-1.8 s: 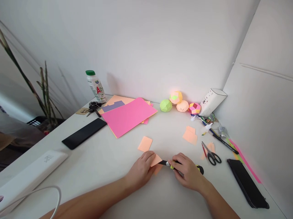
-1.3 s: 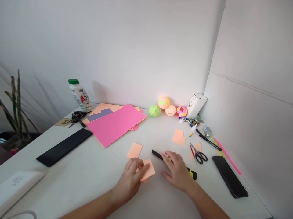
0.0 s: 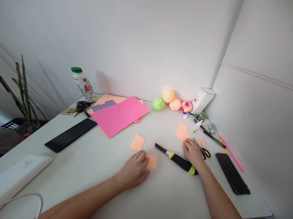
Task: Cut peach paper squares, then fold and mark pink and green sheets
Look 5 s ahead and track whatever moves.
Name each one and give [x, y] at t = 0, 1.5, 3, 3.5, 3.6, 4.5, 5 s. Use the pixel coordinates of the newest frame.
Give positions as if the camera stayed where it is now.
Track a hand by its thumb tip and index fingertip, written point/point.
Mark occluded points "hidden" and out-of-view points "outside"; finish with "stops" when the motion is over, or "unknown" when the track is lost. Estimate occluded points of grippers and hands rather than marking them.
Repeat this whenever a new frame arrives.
black and lime utility knife: [178, 159] [177, 168] [179, 173] [180, 174] [181, 174] [179, 168] [175, 165]
left hand: [146, 169]/[147, 168] [143, 165]/[150, 161] [153, 182]/[154, 163] [151, 203]/[157, 161] stops
right hand: [185, 144]/[182, 143] [178, 170]/[167, 170] [177, 173]/[167, 174] [177, 173]/[168, 173] [177, 173]/[169, 173] [174, 168]/[164, 166] [170, 165]/[161, 161]

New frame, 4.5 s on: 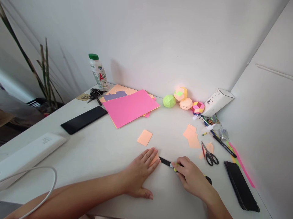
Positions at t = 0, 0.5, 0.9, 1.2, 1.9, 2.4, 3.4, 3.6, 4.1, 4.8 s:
black and lime utility knife: [184, 170] [181, 167] [177, 164] [182, 162] [182, 164] [182, 165] [182, 165] [182, 165] [183, 166] [186, 161]
folded peach paper square: [154, 159] [154, 158] [155, 158] [157, 159] [153, 150] [158, 173] [195, 145] stops
folded peach paper square: [145, 137] [145, 137] [145, 137] [145, 137] [145, 137] [145, 137] [147, 141] [149, 147] [152, 153] [152, 150]
right hand: [179, 169]/[169, 165] [175, 166]/[166, 160] [173, 163]/[164, 156] [180, 162]/[170, 156] [181, 163]/[170, 159] [169, 174]/[160, 171] [190, 151]/[187, 147] [178, 165]/[173, 158] [183, 166]/[172, 163] [185, 162]/[176, 158]

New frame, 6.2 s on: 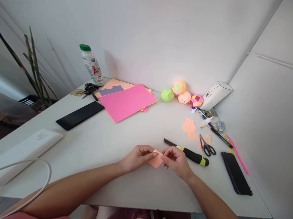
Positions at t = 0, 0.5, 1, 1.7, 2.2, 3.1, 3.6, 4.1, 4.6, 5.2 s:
black and lime utility knife: [187, 152] [187, 152] [187, 152] [187, 152] [186, 152] [180, 160] stops
folded peach paper square: [156, 159] [156, 166] [157, 162] [152, 151] [144, 143] [149, 154] stops
left hand: [158, 153]/[159, 158] [158, 152]/[156, 163] [156, 149]/[160, 161] [152, 144]/[152, 141] [143, 136]/[143, 132] [146, 150]/[154, 151] [148, 161]/[153, 152] stops
right hand: [162, 156]/[166, 158] [162, 158]/[165, 159] [165, 157]/[164, 153] [168, 151]/[166, 150] [181, 152]/[177, 144] [178, 162]/[168, 161] stops

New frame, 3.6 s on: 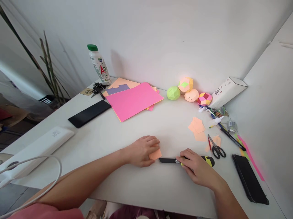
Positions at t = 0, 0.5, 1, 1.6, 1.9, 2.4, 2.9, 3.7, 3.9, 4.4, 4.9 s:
black and lime utility knife: [187, 161] [187, 161] [187, 161] [188, 162] [189, 164] [190, 174] [190, 175] [189, 171] [186, 169] [180, 161] [177, 157]
left hand: [154, 160]/[158, 152] [154, 163]/[159, 151] [154, 163]/[159, 151] [154, 162]/[160, 151] [160, 170]/[161, 149] unknown
right hand: [185, 164]/[175, 161] [184, 163]/[174, 161] [185, 163]/[175, 161] [185, 163]/[175, 161] [185, 165]/[176, 162] [186, 174]/[174, 168] [191, 179]/[176, 169] [186, 173]/[173, 161] [185, 171]/[172, 160] [177, 161]/[167, 151] [173, 158]/[164, 149]

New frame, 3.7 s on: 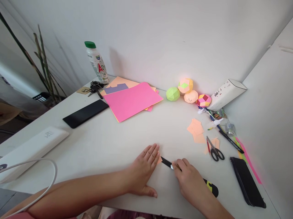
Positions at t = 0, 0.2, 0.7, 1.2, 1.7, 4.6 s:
black and lime utility knife: [187, 174] [184, 172] [178, 163] [175, 159] [179, 162] [184, 157]
left hand: [158, 195]/[160, 153] [158, 195]/[160, 154] [158, 195]/[161, 154] [159, 195]/[161, 154] [156, 162]/[160, 147] [155, 161]/[158, 153]
right hand: [184, 175]/[171, 163] [183, 173]/[170, 162] [175, 164]/[165, 153] [171, 160]/[162, 151] [173, 162]/[165, 155] [186, 198]/[182, 187]

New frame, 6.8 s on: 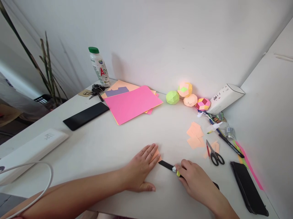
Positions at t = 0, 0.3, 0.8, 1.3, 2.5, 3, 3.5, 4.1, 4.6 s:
black and lime utility knife: [188, 176] [186, 174] [186, 172] [182, 167] [177, 159] [183, 157] [183, 158] [183, 164] [183, 163]
right hand: [184, 175]/[175, 169] [183, 175]/[174, 166] [180, 171]/[173, 163] [177, 167]/[171, 159] [171, 157]/[167, 148] [180, 156]/[175, 147] [182, 160]/[172, 155] [182, 165]/[172, 163] [182, 165]/[172, 162]

